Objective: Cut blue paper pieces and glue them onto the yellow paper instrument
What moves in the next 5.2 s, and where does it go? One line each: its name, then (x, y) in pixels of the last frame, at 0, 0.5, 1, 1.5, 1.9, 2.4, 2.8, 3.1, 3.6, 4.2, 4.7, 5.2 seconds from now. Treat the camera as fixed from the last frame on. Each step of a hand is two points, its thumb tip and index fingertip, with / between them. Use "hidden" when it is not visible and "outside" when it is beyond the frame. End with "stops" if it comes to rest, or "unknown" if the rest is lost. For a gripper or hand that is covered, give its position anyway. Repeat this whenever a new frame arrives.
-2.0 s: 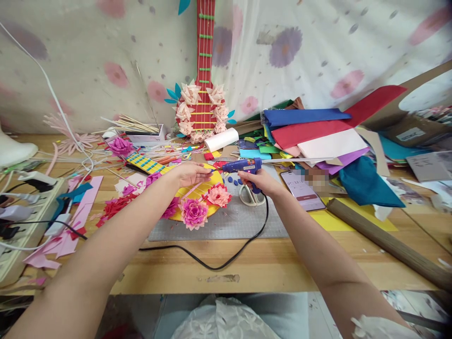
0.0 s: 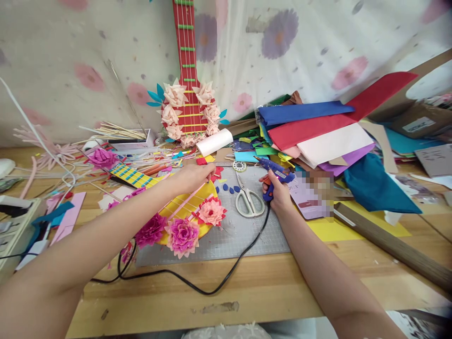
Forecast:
yellow paper guitar with flowers: (179, 205) (179, 205) (179, 205) (179, 205) (179, 205) (179, 205) (179, 205) (175, 199) (172, 198) (180, 191) (181, 200) (181, 201)
left hand: (206, 178)/(210, 177) (205, 179)/(209, 176) (207, 179)/(210, 177) (204, 181)/(212, 174) (187, 170)/(192, 162) (172, 180)/(172, 171) unknown
right hand: (269, 171)/(265, 178) (269, 171)/(265, 179) (270, 170)/(266, 178) (270, 171)/(265, 179) (259, 177)/(263, 183) (261, 180)/(267, 182) (271, 198)/(282, 196) (234, 189)/(231, 191) (208, 191)/(207, 185) (215, 193)/(216, 187) (220, 189)/(222, 184) (217, 192)/(217, 185)

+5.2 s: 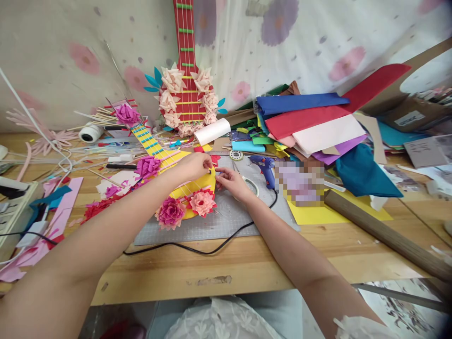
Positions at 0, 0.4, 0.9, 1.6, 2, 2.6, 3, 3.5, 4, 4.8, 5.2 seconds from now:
yellow paper guitar with flowers: (178, 185) (179, 185) (179, 186) (179, 186) (180, 182) (179, 178) (173, 177) (164, 178) (158, 180) (164, 184) (164, 184)
left hand: (207, 170)/(210, 169) (208, 171)/(211, 171) (209, 170)/(210, 172) (209, 170)/(211, 172) (190, 158)/(196, 155) (175, 160)/(176, 155) (220, 180)/(217, 160) (204, 190)/(211, 159) (205, 157)/(200, 144) (225, 192)/(225, 178) (224, 186)/(225, 173)
right hand: (213, 177)/(214, 172) (213, 177)/(213, 171) (214, 177)/(213, 171) (214, 177)/(213, 171) (228, 171)/(225, 167) (231, 181)/(234, 169) (239, 184)/(240, 171) (232, 176)/(230, 167) stops

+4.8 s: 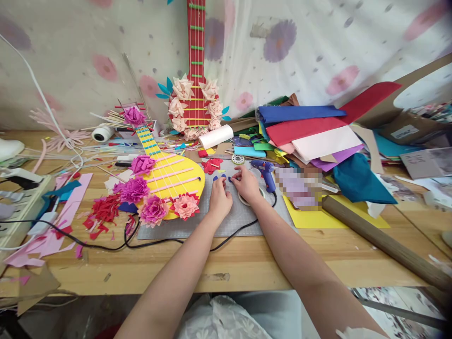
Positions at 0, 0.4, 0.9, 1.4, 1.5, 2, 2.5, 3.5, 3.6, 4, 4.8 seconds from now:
small blue paper piece: (230, 179) (230, 179) (230, 177) (233, 170) (230, 168) (190, 166) (191, 172) (188, 172) stops
left hand: (226, 193)/(227, 180) (225, 187)/(227, 175) (225, 179)/(228, 174) (231, 171)/(230, 168) (229, 170)/(230, 167) (191, 163)/(190, 160) (189, 172)/(192, 167) (185, 172)/(194, 167) (184, 172)/(192, 168) (185, 170)/(191, 163) (187, 170)/(187, 157)
right hand: (233, 179)/(233, 169) (233, 179)/(234, 169) (234, 178)/(233, 168) (232, 173)/(234, 166) (230, 173)/(232, 165) (228, 175)/(225, 168) (198, 170)/(197, 158) (198, 170)/(195, 159) (197, 170)/(194, 160) (199, 168)/(194, 160) (190, 168)/(188, 159)

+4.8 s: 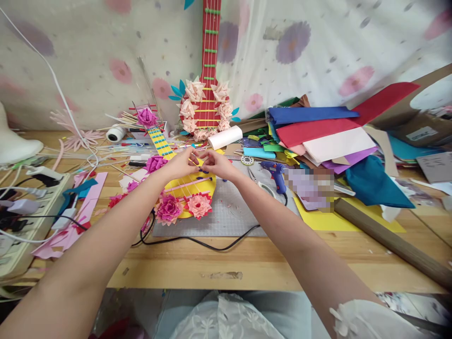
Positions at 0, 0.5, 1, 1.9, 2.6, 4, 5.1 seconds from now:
blue hot glue gun: (275, 170) (275, 170) (275, 170) (275, 170) (274, 169) (240, 170) (238, 171)
left hand: (199, 170)/(199, 158) (198, 169)/(197, 158) (195, 169)/(195, 162) (205, 168)/(203, 161) (209, 170)/(211, 164) (207, 172)/(207, 163) (207, 171)/(207, 162)
right hand: (202, 169)/(201, 160) (202, 170)/(200, 161) (203, 168)/(202, 160) (233, 171)/(233, 173) (268, 174)/(273, 177) (232, 179)/(232, 176) (230, 180)/(229, 175)

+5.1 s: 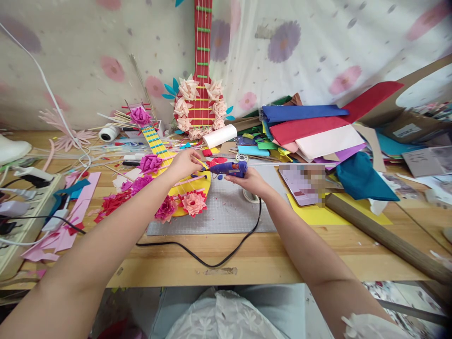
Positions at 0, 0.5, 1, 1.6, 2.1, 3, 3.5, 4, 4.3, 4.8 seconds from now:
blue hot glue gun: (232, 169) (238, 165) (268, 167) stops
small blue paper piece: (228, 175) (228, 175) (228, 175) (228, 175) (223, 174) (214, 171) (211, 174) (208, 174) stops
left hand: (202, 169)/(201, 161) (204, 170)/(202, 161) (205, 167)/(207, 159) (209, 169)/(219, 156) (210, 170)/(219, 158) (204, 165)/(210, 157) (199, 174)/(206, 165) (197, 174)/(204, 163) (198, 174)/(206, 163) (201, 176)/(210, 163)
right hand: (224, 178)/(224, 173) (232, 172)/(232, 170) (259, 169)/(265, 173) (240, 175)/(243, 170) (214, 173)/(214, 162) (216, 172)/(221, 166) (212, 175)/(219, 171) (210, 176)/(216, 171) (209, 177)/(215, 172) (211, 180)/(216, 172)

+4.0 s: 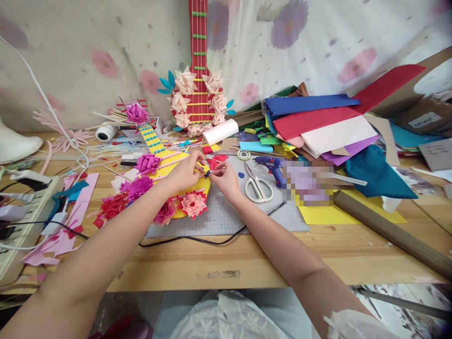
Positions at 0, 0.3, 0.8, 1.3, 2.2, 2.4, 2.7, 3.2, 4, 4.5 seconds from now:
left hand: (196, 174)/(203, 162) (197, 174)/(205, 162) (200, 175)/(210, 162) (202, 174)/(209, 161) (200, 172)/(197, 155) (195, 166)/(192, 154) (193, 165)/(191, 153) (193, 166)/(189, 154) (203, 177)/(211, 165) (203, 175)/(212, 164)
right hand: (210, 175)/(216, 169) (210, 176)/(216, 170) (212, 179)/(216, 170) (214, 180)/(218, 170) (213, 179)/(220, 170) (216, 178)/(221, 169) (210, 176)/(209, 167) (209, 178)/(207, 168) (211, 178)/(210, 168) (214, 180)/(213, 170)

